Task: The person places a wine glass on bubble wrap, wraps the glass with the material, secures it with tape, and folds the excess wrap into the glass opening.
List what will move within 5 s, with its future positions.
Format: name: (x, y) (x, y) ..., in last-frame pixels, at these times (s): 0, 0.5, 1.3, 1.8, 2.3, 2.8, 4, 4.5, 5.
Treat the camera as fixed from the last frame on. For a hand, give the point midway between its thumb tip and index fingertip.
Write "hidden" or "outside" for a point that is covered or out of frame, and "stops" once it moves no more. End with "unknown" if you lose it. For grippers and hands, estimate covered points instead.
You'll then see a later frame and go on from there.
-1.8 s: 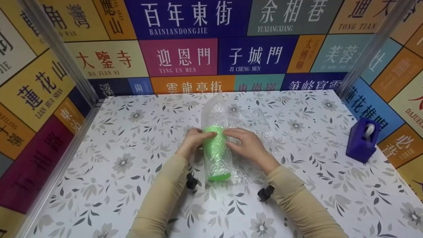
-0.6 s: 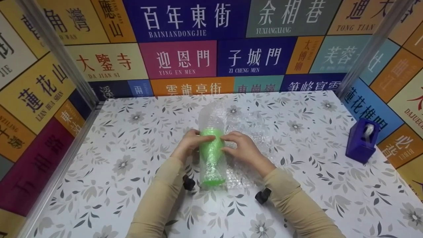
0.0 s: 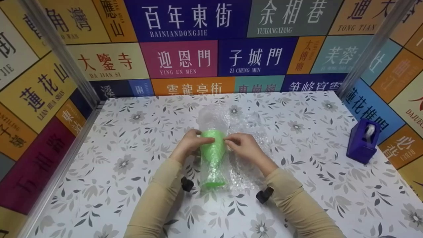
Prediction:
green plastic wine glass: (213, 157) (215, 158) (216, 158) (217, 158) (218, 158) (219, 158) (222, 159) stops

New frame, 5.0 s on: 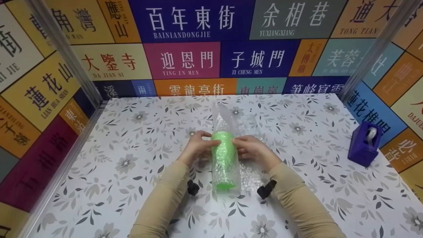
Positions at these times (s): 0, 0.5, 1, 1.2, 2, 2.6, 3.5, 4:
left hand: (220, 136) (222, 136) (224, 136) (225, 135) (223, 139) (225, 139) stops
right hand: (236, 138) (239, 138) (238, 138) (238, 138) (239, 140) (240, 140) stops

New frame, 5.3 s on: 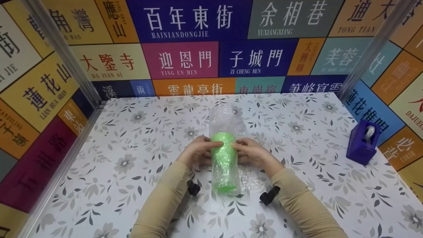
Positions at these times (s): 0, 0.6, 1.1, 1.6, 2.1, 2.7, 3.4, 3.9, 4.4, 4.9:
right hand: (237, 141) (237, 141) (250, 135) (257, 136) (254, 138) (250, 144) (245, 141) (241, 139) stops

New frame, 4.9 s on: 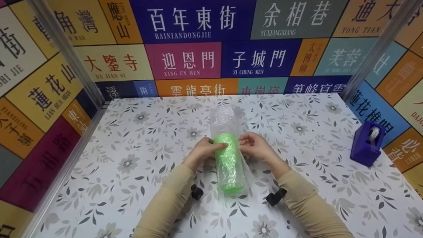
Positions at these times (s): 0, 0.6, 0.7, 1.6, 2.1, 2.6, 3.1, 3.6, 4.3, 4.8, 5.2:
left hand: (226, 141) (228, 141) (227, 141) (223, 139) (227, 142) (235, 151) (237, 154) stops
right hand: (243, 141) (244, 137) (243, 137) (236, 134) (234, 135) (235, 135) (236, 135) (236, 135) (242, 136) (260, 137) (279, 135)

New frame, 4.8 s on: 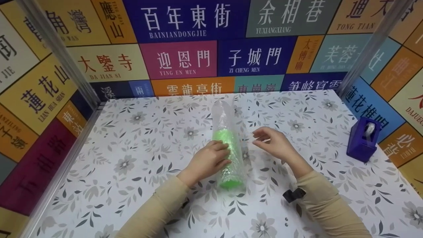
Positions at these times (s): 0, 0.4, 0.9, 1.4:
right hand: (257, 135) (275, 133) (294, 135) (326, 139)

